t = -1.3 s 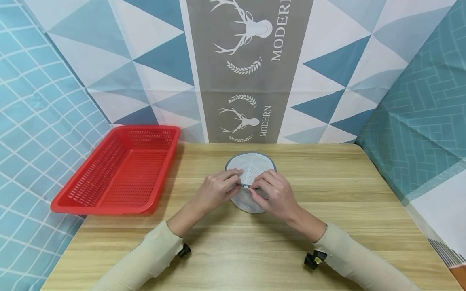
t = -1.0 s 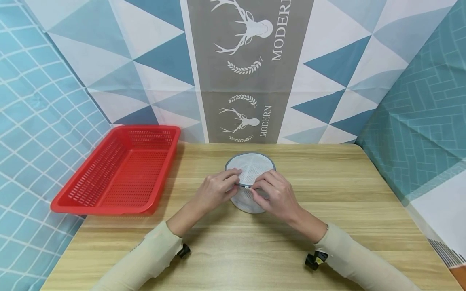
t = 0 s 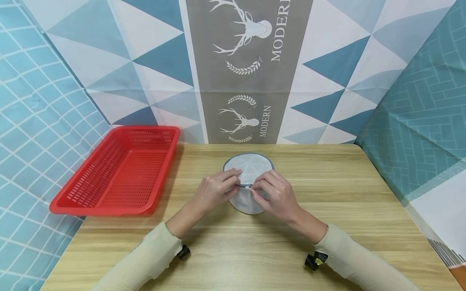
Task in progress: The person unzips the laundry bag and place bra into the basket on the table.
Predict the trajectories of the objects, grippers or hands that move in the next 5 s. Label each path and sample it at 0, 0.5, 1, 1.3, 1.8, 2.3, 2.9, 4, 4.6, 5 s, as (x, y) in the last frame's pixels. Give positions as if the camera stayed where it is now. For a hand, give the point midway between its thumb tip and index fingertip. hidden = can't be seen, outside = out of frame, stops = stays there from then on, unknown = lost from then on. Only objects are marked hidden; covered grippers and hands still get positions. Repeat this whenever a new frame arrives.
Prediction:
left hand: (234, 186) (233, 186) (226, 175) (222, 169) (224, 172) (225, 176) (227, 190) (223, 178) (221, 182) (224, 189)
right hand: (248, 190) (250, 190) (252, 185) (249, 190) (245, 193) (252, 191) (265, 185) (252, 193) (256, 190) (263, 183)

